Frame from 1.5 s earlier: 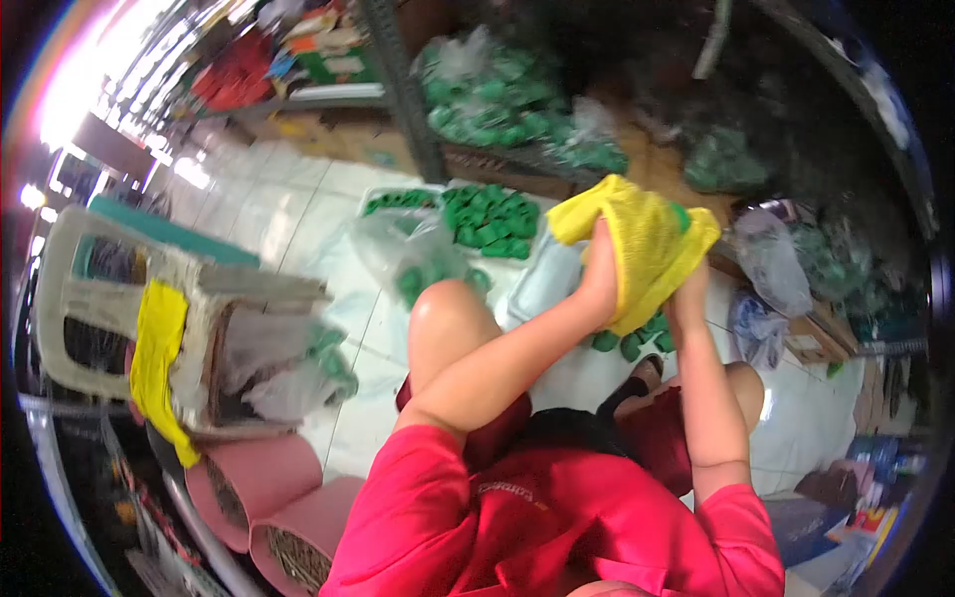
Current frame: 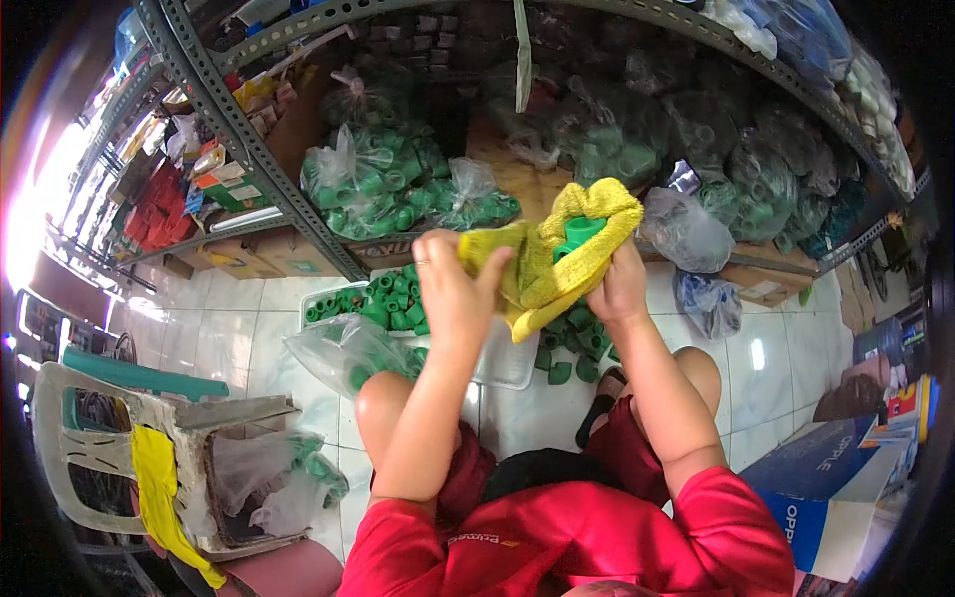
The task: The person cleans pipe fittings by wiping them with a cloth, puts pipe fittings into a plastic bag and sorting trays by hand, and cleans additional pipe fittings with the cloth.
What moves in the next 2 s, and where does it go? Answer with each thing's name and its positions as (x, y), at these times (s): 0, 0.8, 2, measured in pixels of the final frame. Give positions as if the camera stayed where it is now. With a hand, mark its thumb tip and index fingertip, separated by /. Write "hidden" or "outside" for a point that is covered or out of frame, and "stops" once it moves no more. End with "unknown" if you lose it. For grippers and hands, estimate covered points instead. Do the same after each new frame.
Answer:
yellow cleaning cloth: (555, 269) (595, 257) (575, 305)
green pipe fitting: (579, 234) (553, 256) (547, 259)
left hand: (497, 256)/(459, 244) (546, 276)/(538, 253) (528, 269)/(524, 255)
right hand: (608, 226)/(588, 213) (600, 239)/(583, 223) (590, 232)/(567, 231)

